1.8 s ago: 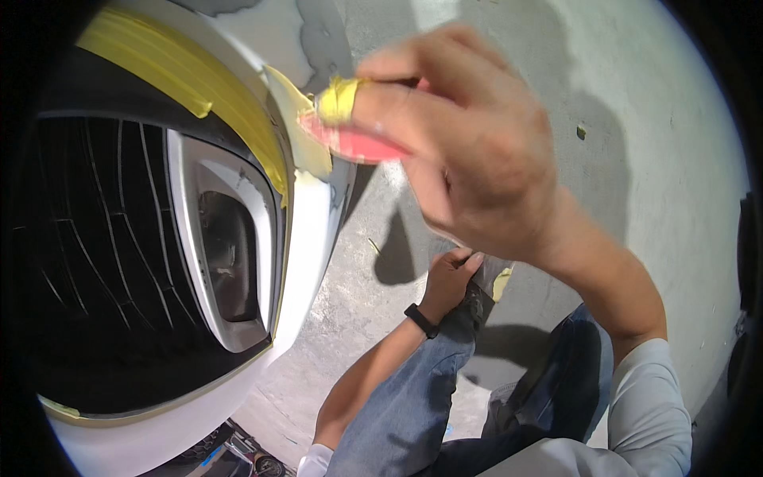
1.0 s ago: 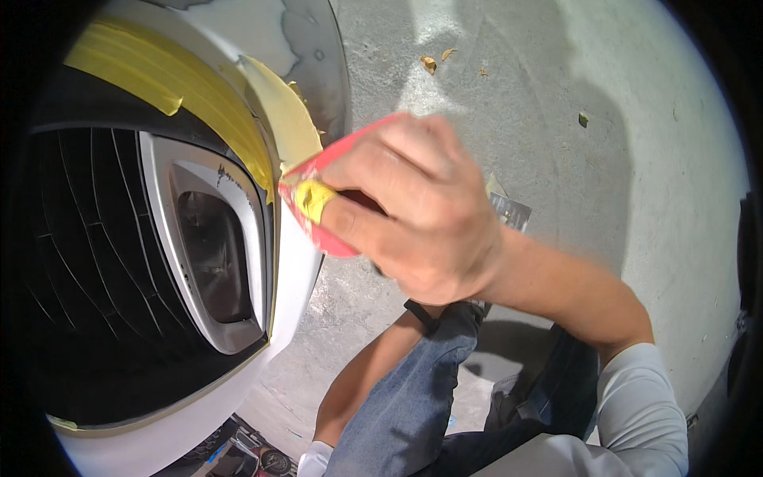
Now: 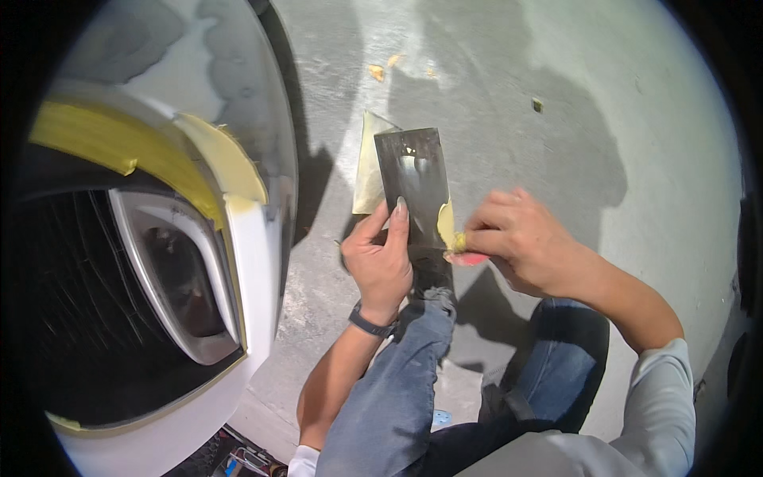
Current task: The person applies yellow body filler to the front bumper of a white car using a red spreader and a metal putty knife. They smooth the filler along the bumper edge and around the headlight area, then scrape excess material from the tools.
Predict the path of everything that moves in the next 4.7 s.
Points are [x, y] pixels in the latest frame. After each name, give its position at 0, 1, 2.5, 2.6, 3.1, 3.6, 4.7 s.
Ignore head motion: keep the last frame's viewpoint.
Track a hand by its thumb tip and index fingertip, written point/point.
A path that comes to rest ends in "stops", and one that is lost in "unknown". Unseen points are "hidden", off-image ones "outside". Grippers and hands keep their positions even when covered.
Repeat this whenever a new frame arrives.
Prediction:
red plastic spreader: [471, 258] [242, 100] [246, 92] [208, 96] [280, 142] [290, 221] [292, 221]
metal putty knife blades with yellow filler: [412, 188] [459, 230] [461, 230] [462, 228] [461, 266] [478, 195] [461, 213]
left hand: [400, 208]/[393, 191] [447, 234]/[447, 232] [449, 234]/[448, 230] [450, 235]/[450, 229] [446, 238]/[440, 229] stops
right hand: [491, 250]/[464, 245] [264, 125]/[232, 110] [258, 109]/[237, 99] [191, 124]/[166, 122] [284, 201]/[273, 189] [304, 211]/[284, 210] [297, 261]/[277, 248]

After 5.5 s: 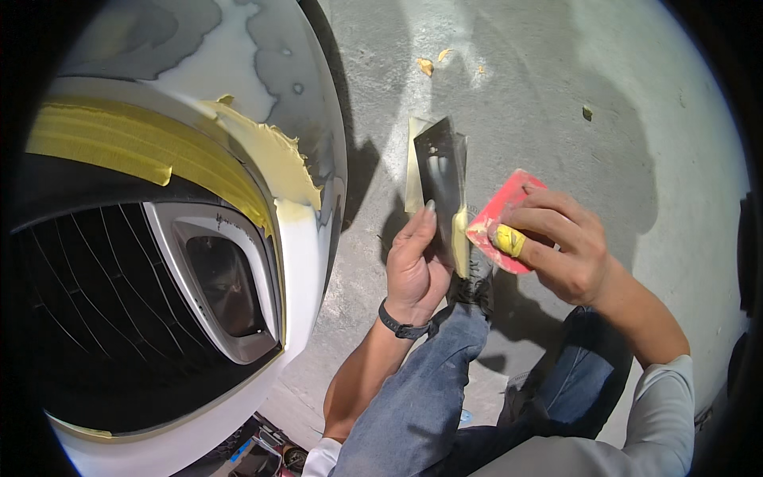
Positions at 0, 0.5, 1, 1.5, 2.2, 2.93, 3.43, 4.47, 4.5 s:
red plastic spreader: [505, 219] [312, 104] [309, 125] [340, 252] [474, 123] [337, 99] [373, 161] [282, 92] [265, 79]
metal putty knife blades with yellow filler: [442, 191] [454, 243] [454, 260] [447, 168] [425, 201] [421, 221] [429, 268] [428, 218] [427, 216]
left hand: [420, 212]/[441, 193] [429, 226]/[449, 218] [428, 236]/[442, 215] [425, 237]/[434, 211] [409, 223]/[423, 209] [401, 229]/[413, 214] [400, 243]/[404, 222] [410, 229]/[422, 213] [409, 229]/[421, 213]
right hand: [521, 254]/[504, 231] [350, 137]/[311, 114] [331, 180]/[310, 152] [351, 276]/[339, 261] [478, 135]/[454, 114] [345, 107]/[316, 95] [383, 205]/[371, 185] [340, 73]/[326, 64] [301, 64]/[295, 57]

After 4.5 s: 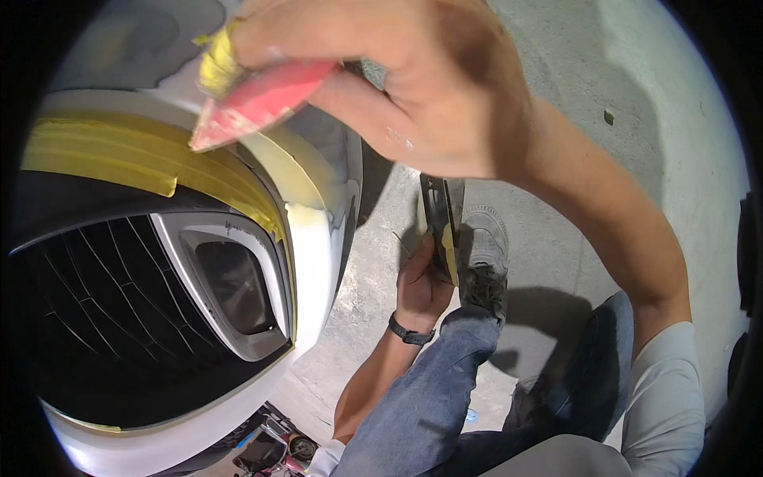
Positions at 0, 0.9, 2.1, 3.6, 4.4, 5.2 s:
red plastic spreader: [265, 103] [389, 188] [553, 237] [556, 218] [237, 125] [295, 192]
metal putty knife blades with yellow filler: [441, 222] hidden [454, 181] [499, 215] [486, 271] hidden
left hand: [422, 235]/[435, 219] [415, 245]/[431, 221] [436, 213]/[451, 196] [464, 236]/[487, 217] [463, 243]/[469, 234] [446, 236]/[464, 207]
right hand: [302, 84]/[294, 77] [385, 232]/[376, 214] [542, 270]/[538, 240] [565, 220]/[568, 173] [277, 128]/[214, 99] [315, 207]/[276, 180]

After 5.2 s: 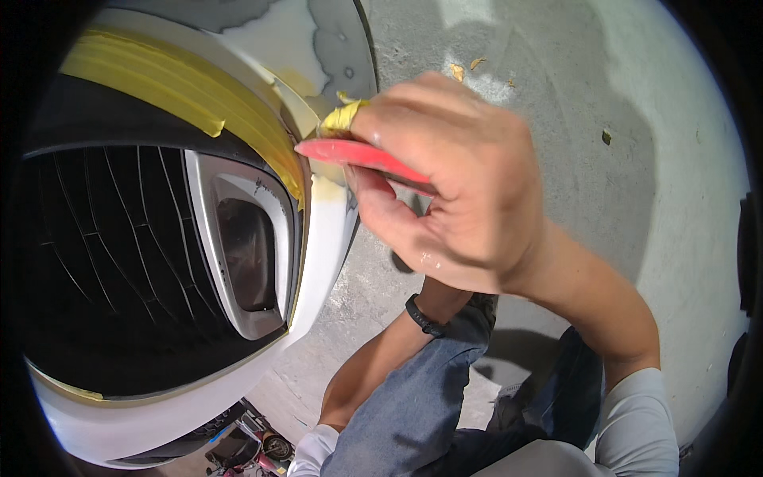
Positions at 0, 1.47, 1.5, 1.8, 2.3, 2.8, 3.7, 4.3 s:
red plastic spreader: [364, 157] [349, 194] [348, 202] [524, 193] [502, 234] [516, 238] [547, 226] [542, 302]
metal putty knife blades with yellow filler: hidden [519, 193] [517, 196] [473, 214] [452, 202] [470, 200] [467, 204] [467, 243]
left hand: [458, 233]/[475, 208] [471, 233]/[483, 221] [471, 234]/[483, 222] [453, 226]/[471, 213] [433, 217]/[448, 205] [445, 214]/[465, 203] [450, 219]/[458, 215] [448, 260]/[457, 247]
right hand: [376, 176]/[352, 141] [369, 208]/[348, 182] [368, 215]/[345, 188] [529, 202]/[518, 165] [515, 245]/[507, 226] [526, 246]/[525, 223] [548, 239]/[545, 214] [542, 313]/[533, 300]

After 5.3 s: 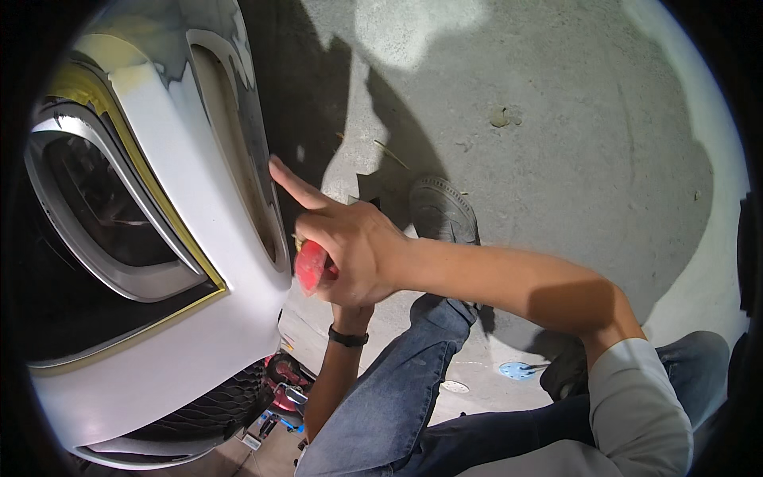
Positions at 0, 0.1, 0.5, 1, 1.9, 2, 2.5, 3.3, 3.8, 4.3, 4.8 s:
red plastic spreader: [312, 265] [326, 248] [295, 93] [297, 116] [274, 97] [286, 138] [290, 62] [278, 88] [269, 57] [301, 185] [261, 65]
metal putty knife blades with yellow filler: [364, 203] [364, 214] [365, 259] [361, 262] [361, 261] [360, 262] [361, 263] [363, 262] [363, 261] [365, 272] [362, 259]
left hand: [351, 267]/[347, 247] [353, 269]/[356, 253] [350, 276]/[356, 259] stops
right hand: [325, 272]/[327, 251] [333, 253]/[331, 230] [296, 106]/[279, 88] [309, 117]/[287, 99] [295, 90]/[267, 83] [305, 131]/[278, 129] [302, 76]/[282, 58] [296, 89]/[273, 79] [279, 55]/[264, 43] [307, 181]/[286, 174] [274, 65]/[255, 46]

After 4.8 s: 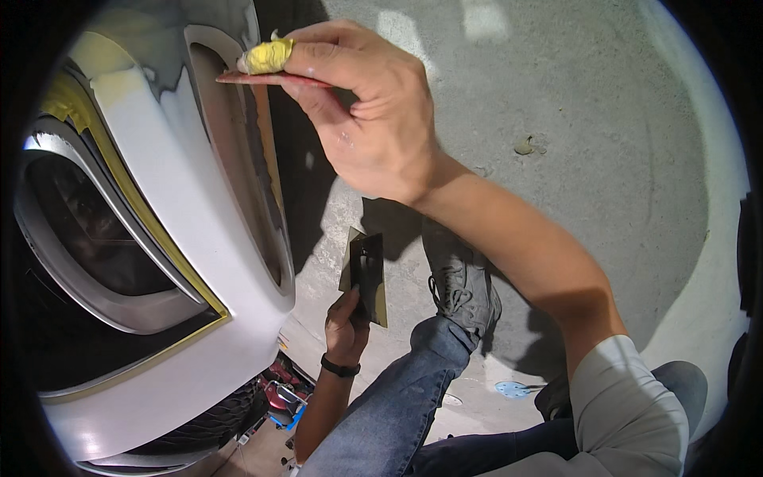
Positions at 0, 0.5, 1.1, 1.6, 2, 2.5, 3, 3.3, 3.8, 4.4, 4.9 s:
red plastic spreader: [274, 79] [278, 79] [311, 227] [278, 68] [283, 55] [278, 62] [300, 207] [316, 223] [272, 53] [295, 43] [293, 145]
metal putty knife blades with yellow filler: [366, 277] [368, 277] [371, 299] [367, 276] [366, 276] [367, 277] [369, 299] [370, 293] [368, 277] stops
right hand: [289, 79]/[268, 56] [296, 76]/[275, 65] [325, 230]/[300, 227] [284, 81]/[268, 62] [305, 69]/[287, 49] [291, 63]/[272, 50] [313, 216]/[289, 205] [332, 213]/[307, 203] [286, 57]/[273, 35] [300, 49]/[279, 35] [304, 146]/[276, 135]

